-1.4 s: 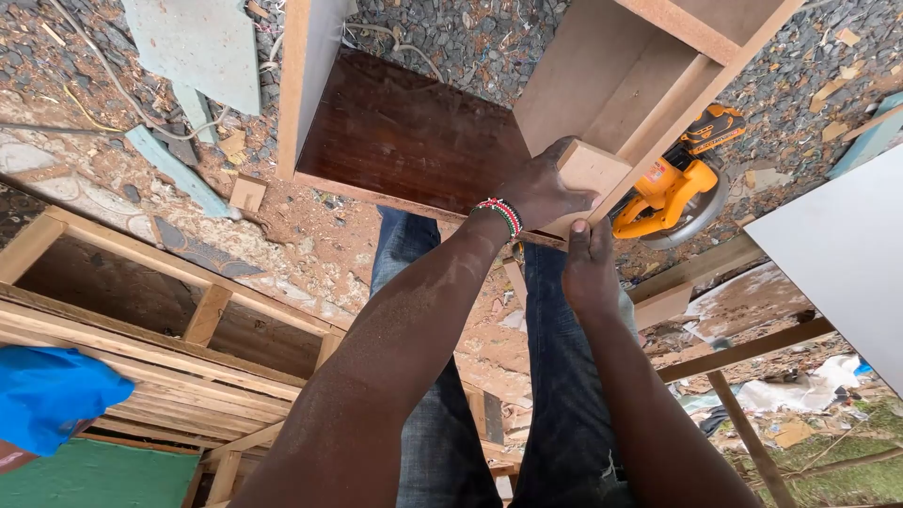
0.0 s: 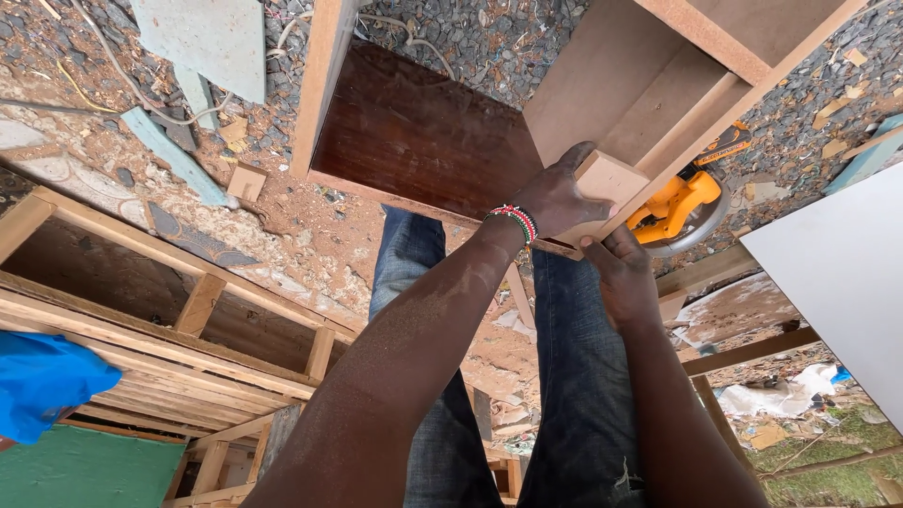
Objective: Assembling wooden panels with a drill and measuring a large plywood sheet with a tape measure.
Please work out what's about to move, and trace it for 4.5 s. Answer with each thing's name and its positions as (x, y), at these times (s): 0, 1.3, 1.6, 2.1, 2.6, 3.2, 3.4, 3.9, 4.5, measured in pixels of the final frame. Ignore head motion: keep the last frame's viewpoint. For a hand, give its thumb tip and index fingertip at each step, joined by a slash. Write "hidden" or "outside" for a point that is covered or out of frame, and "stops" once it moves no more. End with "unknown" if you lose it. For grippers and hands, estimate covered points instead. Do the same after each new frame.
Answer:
small rectangular wooden block: (607, 192) (675, 104) (675, 103) (613, 173) (590, 191) (577, 182) (563, 181) (377, 225) (335, 157)
left hand: (615, 212)/(593, 144) (712, 111)/(680, 79) (710, 114)/(654, 70) (633, 185)/(595, 143) (627, 206)/(584, 163) (629, 208)/(591, 170) (615, 207)/(580, 171) (383, 263)/(384, 228) (321, 188)/(311, 170)
right hand: (581, 235)/(589, 200) (571, 223)/(576, 198) (566, 225)/(572, 204) (572, 248)/(606, 213) (579, 237)/(586, 216) (567, 236)/(563, 227) (558, 241)/(548, 234) (517, 315)/(504, 301) (469, 309)/(460, 299)

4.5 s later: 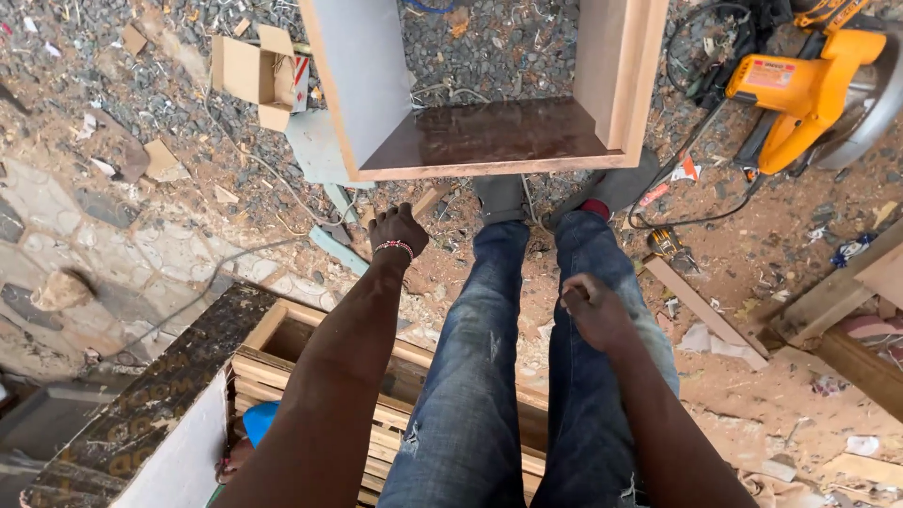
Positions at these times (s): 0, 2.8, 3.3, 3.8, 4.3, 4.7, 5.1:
small rectangular wooden block: (427, 202) (411, 190) (411, 190) (411, 190) (411, 190) (411, 190) hidden
orange cordless drill: (828, 11) hidden outside outside outside outside outside
small metal screw: hidden hidden hidden hidden hidden (491, 105) outside
left hand: (417, 225)/(412, 217) (360, 222)/(370, 213) (548, 216)/(574, 199) (691, 3)/outside (498, 209)/(470, 169) (514, 161)/(492, 155) (529, 11)/(513, 14)

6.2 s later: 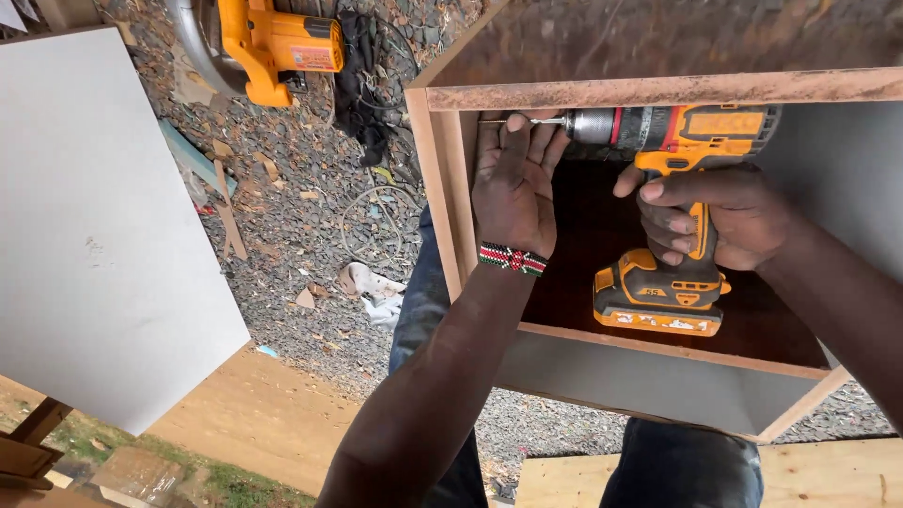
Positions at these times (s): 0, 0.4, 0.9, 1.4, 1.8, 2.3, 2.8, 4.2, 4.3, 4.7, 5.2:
orange cordless drill: (694, 169) (694, 175) (685, 178) (682, 181) (682, 184) (677, 182) (676, 172) (659, 185) (658, 188) stops
small metal screw: (494, 121) (489, 135) (488, 136) (489, 138) (488, 140) (489, 139) (492, 136) hidden hidden hidden hidden
left hand: (514, 124)/(506, 104) (513, 137)/(503, 113) (521, 118)/(523, 129) (523, 125)/(522, 135) (520, 126)/(520, 137) (521, 126)/(518, 140) (541, 148)/(544, 134) (381, 91)/(429, 46) (381, 95)/(427, 50) (382, 92)/(430, 59) (391, 92)/(437, 68)
right hand: (648, 193)/(619, 197) (654, 202)/(636, 211) (647, 219)/(637, 226) (647, 219)/(639, 226) (647, 225)/(637, 228) (642, 224)/(632, 225) (640, 207)/(620, 211) (629, 211)/(668, 225) (628, 212)/(671, 227) (622, 216)/(659, 229) (622, 221)/(657, 233)

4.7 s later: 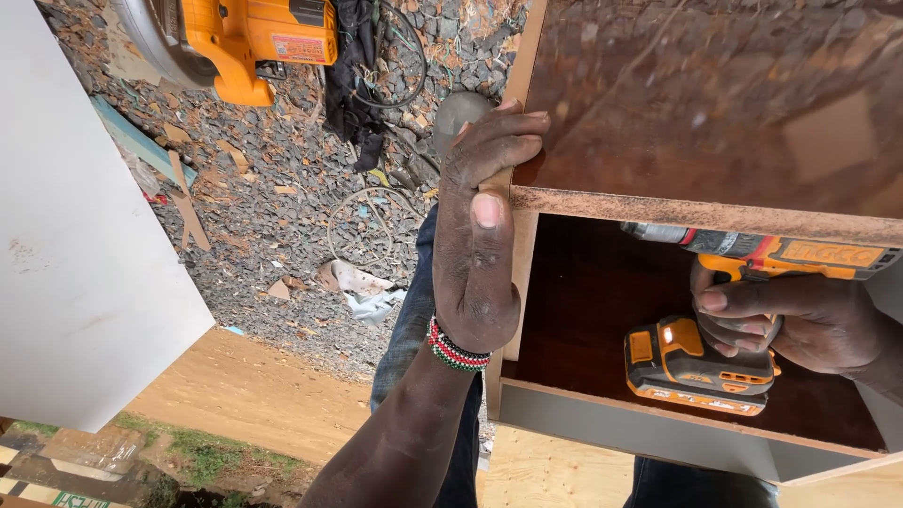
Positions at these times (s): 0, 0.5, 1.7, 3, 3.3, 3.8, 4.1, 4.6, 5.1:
orange cordless drill: (745, 275) (742, 275) (733, 312) (733, 313) (731, 317) (737, 335) (747, 333) (751, 332) (738, 323)
left hand: (486, 209)/(536, 149) (493, 203)/(538, 154) (498, 187)/(532, 152) (495, 183)/(529, 149) (493, 184)/(530, 148) (497, 178)/(530, 147) (497, 181)/(527, 142) (496, 182)/(528, 143) (491, 191)/(523, 146)
right hand: (708, 304)/(745, 318) (701, 303)/(737, 317) (692, 318)/(729, 330) (690, 317)/(714, 336) (691, 320)/(717, 338) (695, 305)/(648, 316) (702, 284)/(707, 335) (699, 281)/(692, 329) (691, 283)/(703, 324)

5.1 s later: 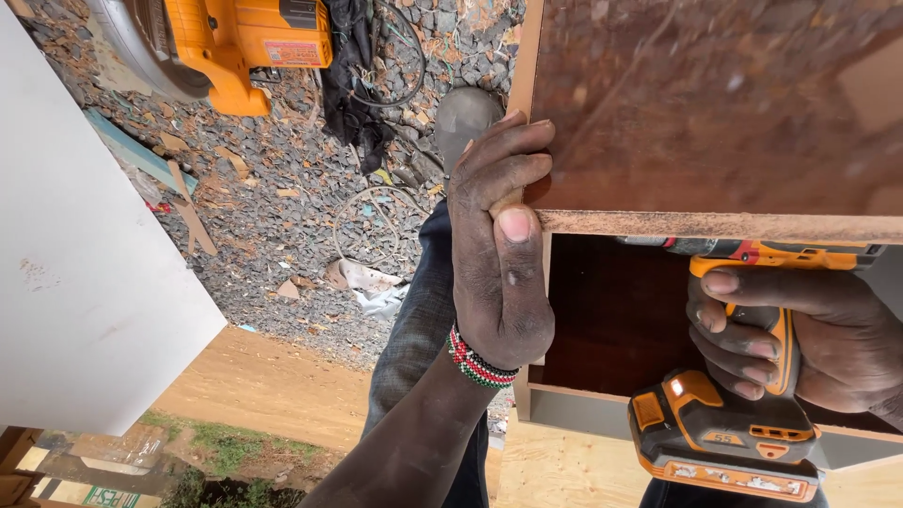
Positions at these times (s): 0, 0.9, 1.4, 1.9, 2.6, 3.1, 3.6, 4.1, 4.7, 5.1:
orange cordless drill: (762, 325) (785, 321) (802, 316) (788, 339) (748, 379) (769, 345) (819, 258) (857, 248) (821, 316) outside
left hand: (513, 222)/(542, 168) (514, 220)/(543, 164) (513, 221)/(546, 162) (513, 218)/(549, 168) (513, 209)/(545, 170) (511, 217)/(542, 168) (467, 237)/(481, 146) (512, 157)/(537, 154) (513, 279)/(531, 245) (499, 301)/(483, 323)
right hand: (712, 284)/(725, 326) (717, 287)/(691, 307) (733, 291)/(672, 282) (728, 318)/(774, 336) (709, 301)/(770, 328) (711, 306)/(710, 331) (733, 299)/(702, 318) (724, 315)/(684, 330) (756, 492)/(736, 431) outside

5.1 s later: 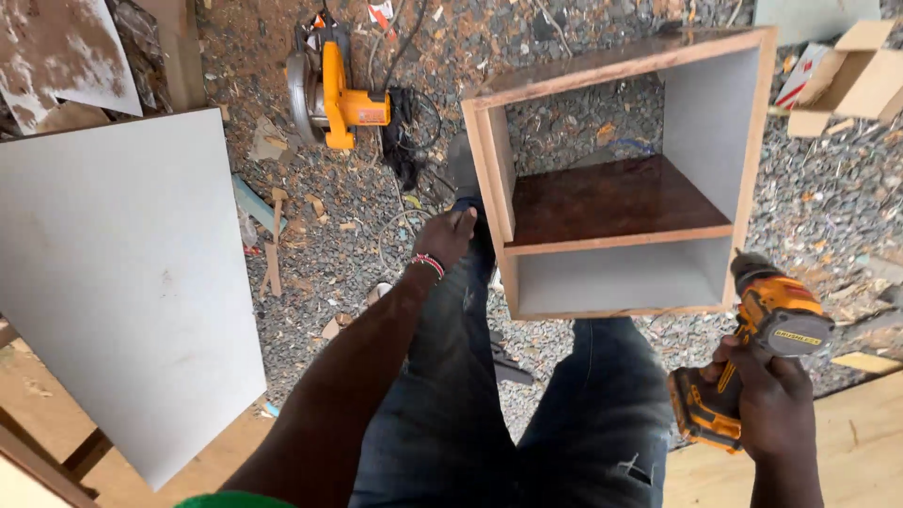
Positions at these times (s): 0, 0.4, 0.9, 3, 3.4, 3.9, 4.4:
orange cordless drill: (762, 339) (676, 372) (656, 299) stops
left hand: (473, 208)/(469, 239) (474, 125)/(445, 89) (463, 168)/(453, 143) unknown
right hand: (731, 346)/(726, 350) (676, 379)/(679, 368) (609, 396)/(599, 383) unknown

